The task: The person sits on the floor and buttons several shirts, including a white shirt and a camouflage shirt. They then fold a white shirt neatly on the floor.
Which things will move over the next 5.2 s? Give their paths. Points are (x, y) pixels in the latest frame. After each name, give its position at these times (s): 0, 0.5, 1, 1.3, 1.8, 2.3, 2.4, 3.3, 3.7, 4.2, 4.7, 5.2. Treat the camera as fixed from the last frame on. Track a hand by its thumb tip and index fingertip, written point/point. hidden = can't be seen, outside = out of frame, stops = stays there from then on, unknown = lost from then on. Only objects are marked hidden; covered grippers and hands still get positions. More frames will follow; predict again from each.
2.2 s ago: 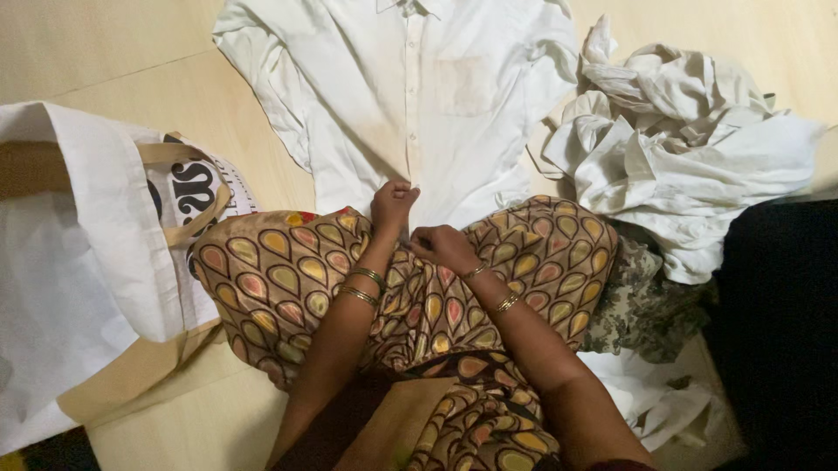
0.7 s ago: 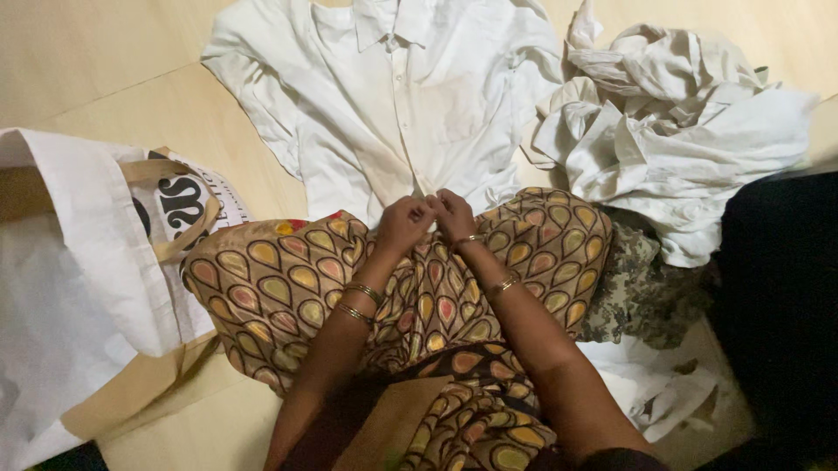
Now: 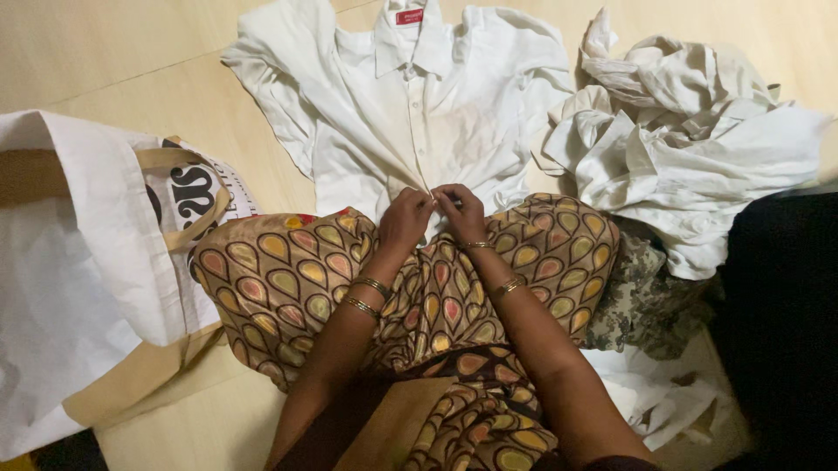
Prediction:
white collared shirt with red label: (412, 115) (410, 116) (410, 115) (408, 116) (412, 120) (404, 133) (404, 134) (410, 137) (410, 137) (410, 139) (405, 143) (404, 148)
left hand: (433, 203)/(428, 202) (424, 196)/(419, 194) (424, 199)/(419, 190) (420, 196)/(422, 193) (430, 196)/(433, 192) (421, 190)/(412, 188) (417, 193)/(404, 186) (426, 206)/(420, 205) (428, 208)/(416, 206) (427, 199)/(422, 197) (431, 202)/(429, 206) (424, 212)/(410, 207)
right hand: (438, 194)/(437, 190) (434, 202)/(431, 196) (433, 204)/(429, 186) (431, 208)/(434, 184) (455, 190)/(443, 195) (416, 231)/(425, 244) (415, 232)/(425, 242) (432, 205)/(433, 204) (432, 208)/(429, 204) (437, 204)/(433, 201) (439, 201)/(443, 220) (436, 210)/(434, 202)

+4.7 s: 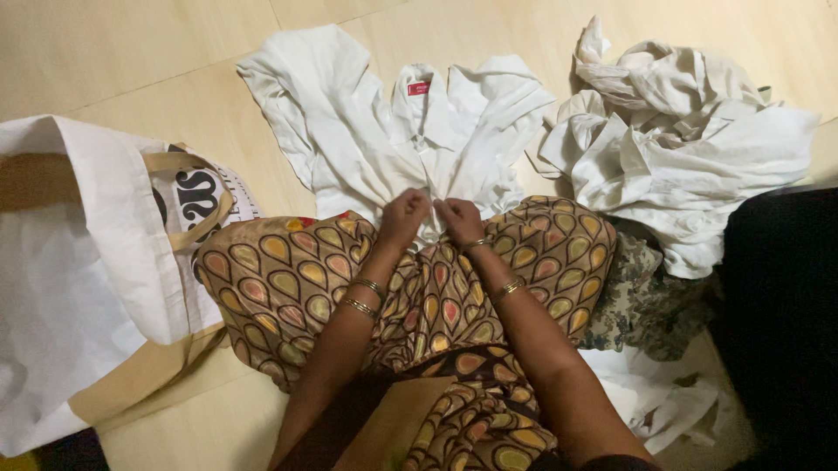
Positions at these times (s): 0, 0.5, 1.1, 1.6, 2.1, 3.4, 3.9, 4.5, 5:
white collared shirt with red label: (403, 144) (403, 150) (401, 150) (400, 148) (400, 147) (535, 193) (613, 159) (629, 150) (655, 137)
camouflage shirt: (643, 302) (643, 302) (643, 302) (643, 302) (643, 302) (643, 302) (643, 302) (643, 302) (603, 289)
left hand: (430, 202)/(428, 206) (423, 213)/(409, 208) (428, 209)/(420, 209) (416, 196)/(413, 191) (418, 195)/(416, 190) (509, 224)/(505, 195) (546, 243)/(550, 220) (503, 181)/(490, 172) (493, 159)/(531, 169)
right hand: (437, 201)/(441, 220) (434, 209)/(432, 201) (433, 208)/(431, 204) (431, 211)/(425, 201) (430, 217)/(424, 198) (636, 247)/(666, 258) (646, 184)/(683, 170) (582, 339)/(624, 330) (488, 366)/(474, 337)

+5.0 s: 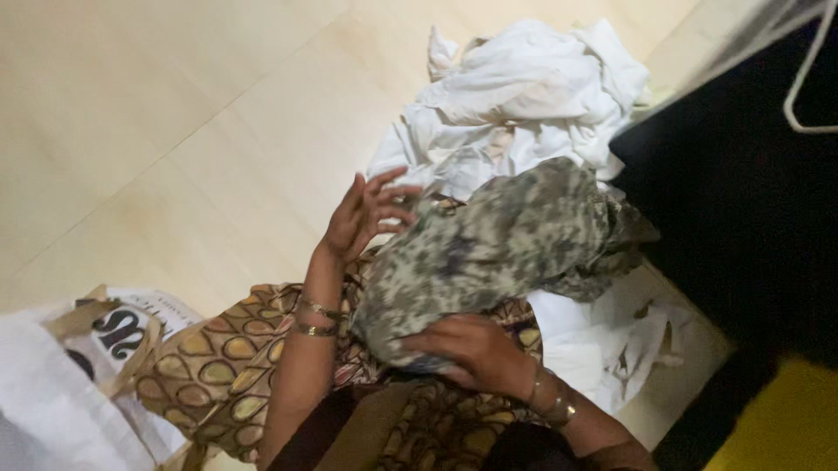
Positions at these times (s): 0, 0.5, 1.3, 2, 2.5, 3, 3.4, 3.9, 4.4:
camouflage shirt: (498, 255) (496, 246) (487, 278) (289, 305) (259, 150) (234, 144) (305, 130) (311, 143) (306, 140)
left hand: (359, 175)/(407, 171) (430, 228)/(413, 207) (294, 267)/(349, 255) (237, 320)/(238, 278) (44, 139)/outside (74, 31)/outside (303, 249)/(290, 228) (341, 275)/(341, 262) (347, 243)/(341, 240)
right hand: (426, 363)/(403, 341) (501, 313)/(504, 269) (531, 301)/(525, 259) (475, 223)/(463, 204) (429, 30)/outside outside (357, 229)/(353, 198) (371, 252)/(375, 250) (350, 242)/(354, 238)

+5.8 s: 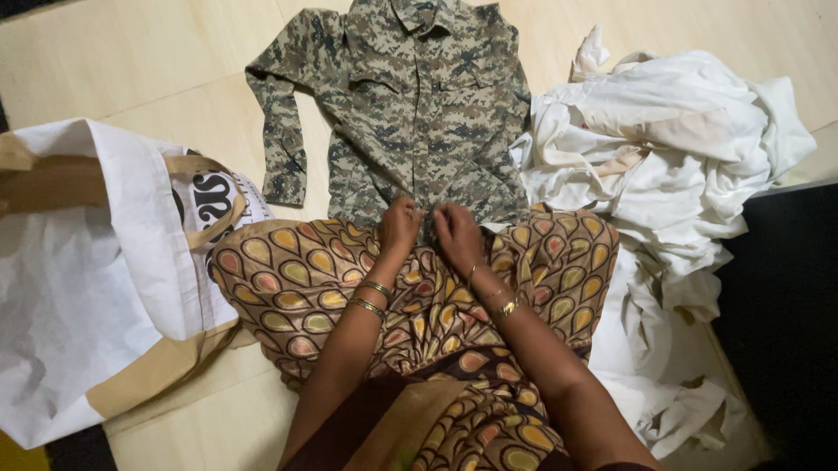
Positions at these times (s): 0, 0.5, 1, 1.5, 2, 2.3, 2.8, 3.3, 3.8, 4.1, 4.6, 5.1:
camouflage shirt: (422, 115) (425, 115) (422, 116) (422, 118) (421, 117) (423, 116) (425, 130) (417, 136) (419, 133) (419, 134) stops
left hand: (424, 209)/(414, 206) (428, 214)/(419, 210) (421, 209)/(414, 204) (412, 206)/(410, 202) (416, 207)/(412, 202) (417, 203)/(412, 199) (436, 233)/(434, 232) (419, 212)/(416, 213) (425, 214)/(419, 213) (428, 216)/(417, 214) (421, 208)/(415, 205) (415, 202)/(411, 198)
right hand: (434, 216)/(436, 214) (434, 212)/(433, 208) (432, 214)/(427, 210) (426, 230)/(418, 209) (429, 221)/(423, 203) (434, 214)/(432, 199) (437, 221)/(443, 221) (427, 212)/(430, 208) (430, 214)/(429, 210) (433, 215)/(433, 213) (432, 215)/(425, 208) (430, 219)/(421, 206)

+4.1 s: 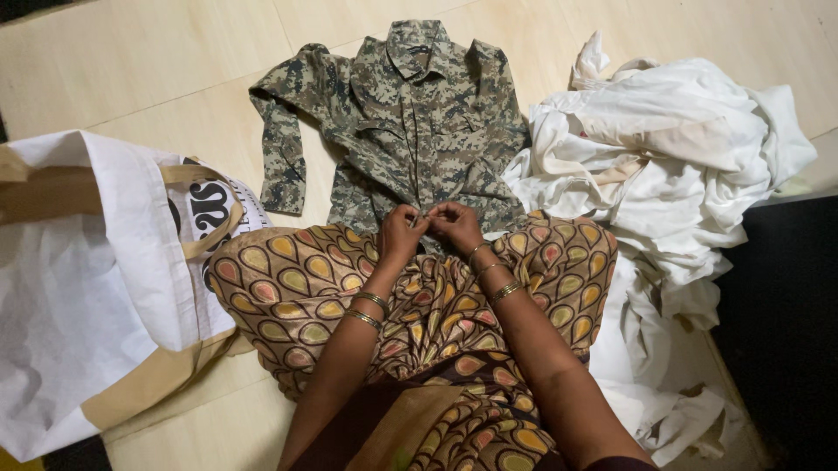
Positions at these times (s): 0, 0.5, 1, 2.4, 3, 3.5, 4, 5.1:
camouflage shirt: (419, 139) (418, 141) (415, 143) (416, 155) (421, 161) (420, 160) (421, 160) (406, 162)
left hand: (427, 219)/(415, 217) (420, 211)/(413, 208) (414, 205)/(410, 201) (423, 212)/(417, 212) (427, 224)/(423, 226) (428, 225)/(414, 215) (427, 224)/(426, 216) (432, 218)/(424, 217)

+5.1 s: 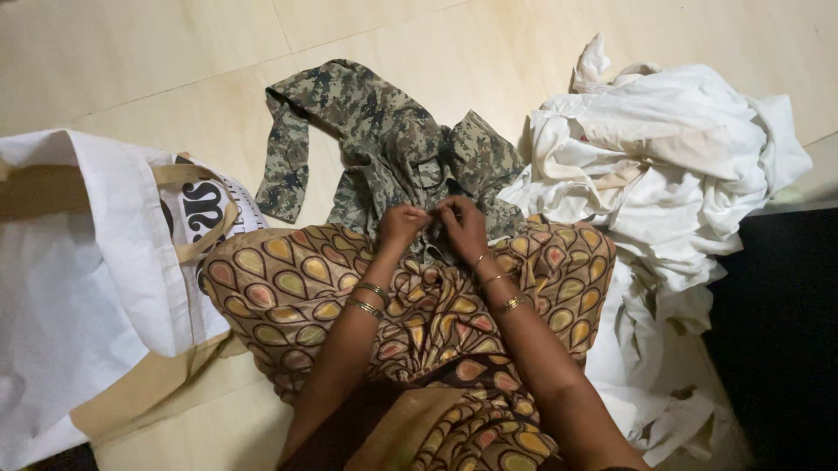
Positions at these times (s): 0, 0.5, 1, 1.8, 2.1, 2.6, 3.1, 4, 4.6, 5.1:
left hand: (430, 216)/(422, 215) (430, 219)/(423, 219) (428, 216)/(421, 214) (452, 236)/(452, 230) (438, 193)/(442, 186) (429, 186)/(427, 181) (428, 205)/(423, 204) (425, 208)/(420, 205) (430, 209)/(427, 195) (431, 209)/(439, 196)
right hand: (441, 213)/(440, 210) (436, 220)/(438, 216) (437, 220)/(436, 220) (456, 202)/(459, 201) (460, 205)/(463, 200) (450, 208)/(451, 208) (445, 216)/(448, 209) (434, 224)/(439, 213) (440, 216)/(447, 208) (444, 216)/(445, 208)

